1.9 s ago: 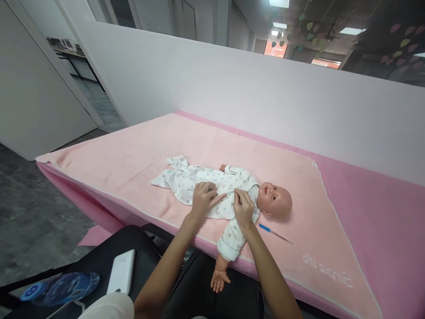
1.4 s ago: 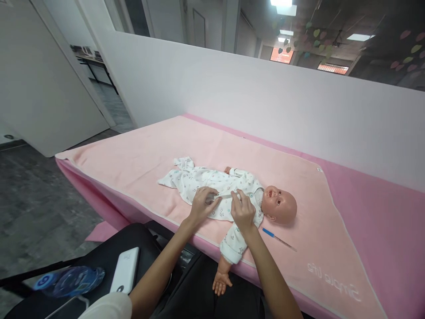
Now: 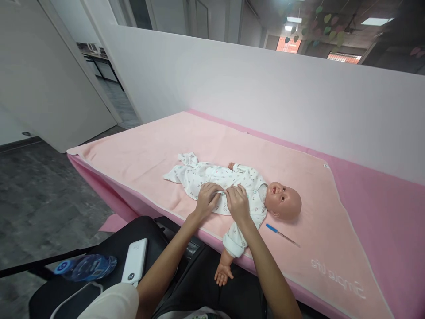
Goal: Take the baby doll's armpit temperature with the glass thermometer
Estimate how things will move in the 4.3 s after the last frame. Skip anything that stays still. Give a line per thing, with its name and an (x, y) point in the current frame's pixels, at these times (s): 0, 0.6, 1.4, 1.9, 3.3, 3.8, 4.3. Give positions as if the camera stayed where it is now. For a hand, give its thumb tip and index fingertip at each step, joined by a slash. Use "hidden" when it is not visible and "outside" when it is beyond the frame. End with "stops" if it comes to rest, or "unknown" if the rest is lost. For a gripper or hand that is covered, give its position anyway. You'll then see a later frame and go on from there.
glass thermometer with blue end: (281, 234) (281, 234) (281, 234) (281, 234) (286, 234) (289, 235) (301, 241)
left hand: (220, 192)/(224, 192) (219, 193)/(223, 193) (221, 194)/(223, 192) (224, 194)/(225, 191) (221, 192)/(224, 185) (202, 185)/(202, 180) (201, 186)/(202, 182)
right hand: (227, 193)/(225, 196) (227, 193)/(225, 195) (228, 192)/(225, 191) (232, 190)/(228, 187) (303, 243)/(296, 236) (305, 244)/(299, 237) (312, 232)/(307, 226)

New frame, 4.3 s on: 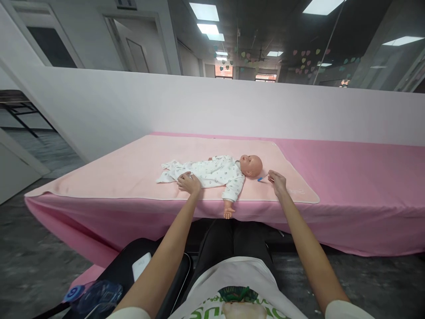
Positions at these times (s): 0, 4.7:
glass thermometer with blue end: (264, 177) (256, 169)
left hand: (191, 177)/(190, 174) (196, 177)/(199, 181)
right hand: (269, 172)/(267, 172) (242, 169)/(243, 165)

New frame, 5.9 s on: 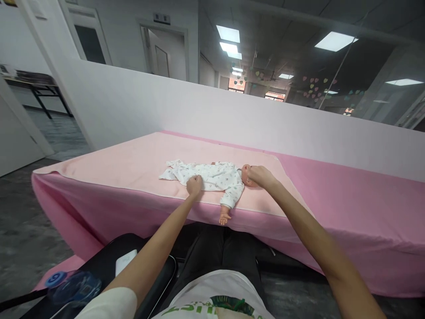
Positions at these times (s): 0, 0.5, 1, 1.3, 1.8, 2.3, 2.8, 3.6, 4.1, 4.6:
left hand: (198, 179)/(199, 185) (199, 179)/(199, 184) (198, 178)/(200, 184) (199, 179)/(201, 184) (199, 178)/(202, 184) (213, 186)/(210, 191) (231, 172)/(231, 172) (232, 169)/(234, 171) stops

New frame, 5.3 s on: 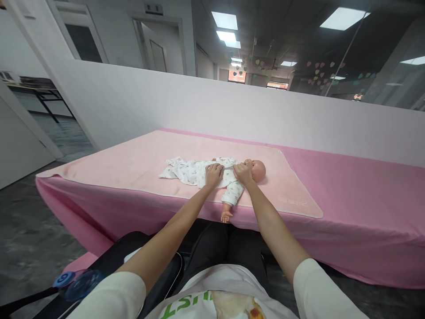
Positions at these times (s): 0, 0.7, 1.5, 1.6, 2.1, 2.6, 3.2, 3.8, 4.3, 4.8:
left hand: (223, 169)/(224, 168) (222, 166)/(224, 168) (221, 165)/(223, 168) (221, 165)/(223, 168) (221, 167)/(224, 168) (222, 171)/(224, 171) (212, 170)/(213, 170) stops
right hand: (237, 169)/(236, 171) (228, 168)/(227, 172) (226, 168)/(226, 172) (226, 167)/(226, 172) (227, 167)/(227, 171) (227, 168)/(227, 171) (215, 173)/(217, 177) stops

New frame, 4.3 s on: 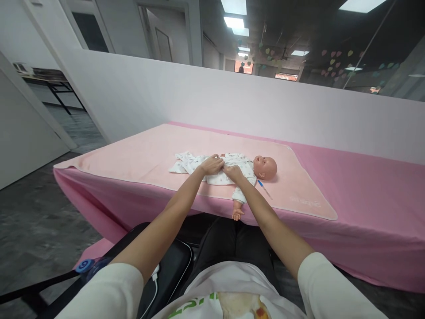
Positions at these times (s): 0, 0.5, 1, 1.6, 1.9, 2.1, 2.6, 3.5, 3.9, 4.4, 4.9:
left hand: (221, 167)/(221, 168) (221, 166)/(221, 167) (221, 166)/(221, 167) (220, 165)/(220, 167) (221, 165)/(220, 166) (222, 165)/(220, 166) (222, 162)/(219, 162) (234, 164)/(235, 164) (237, 164)/(236, 165) (241, 164)/(237, 162) (239, 156)/(237, 155)
right hand: (225, 170)/(226, 170) (226, 168)/(226, 170) (226, 171)/(225, 172) (225, 168)/(224, 169) (223, 166)/(225, 165) (225, 166)/(226, 166) (235, 166)/(233, 163) (266, 186)/(270, 195) (265, 193)/(270, 198) (267, 193)/(271, 195) (272, 195)/(273, 198)

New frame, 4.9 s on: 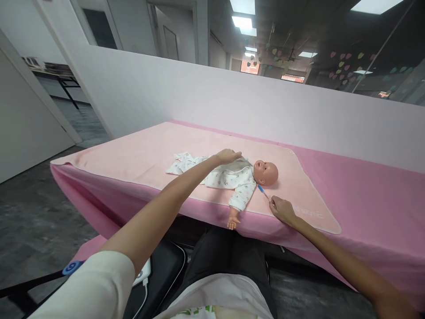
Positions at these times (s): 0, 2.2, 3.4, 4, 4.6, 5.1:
left hand: (239, 159)/(237, 158) (244, 151)/(242, 149) (220, 172)/(220, 174) (235, 147)/(236, 150) (235, 157)/(230, 162) (234, 157)/(229, 162)

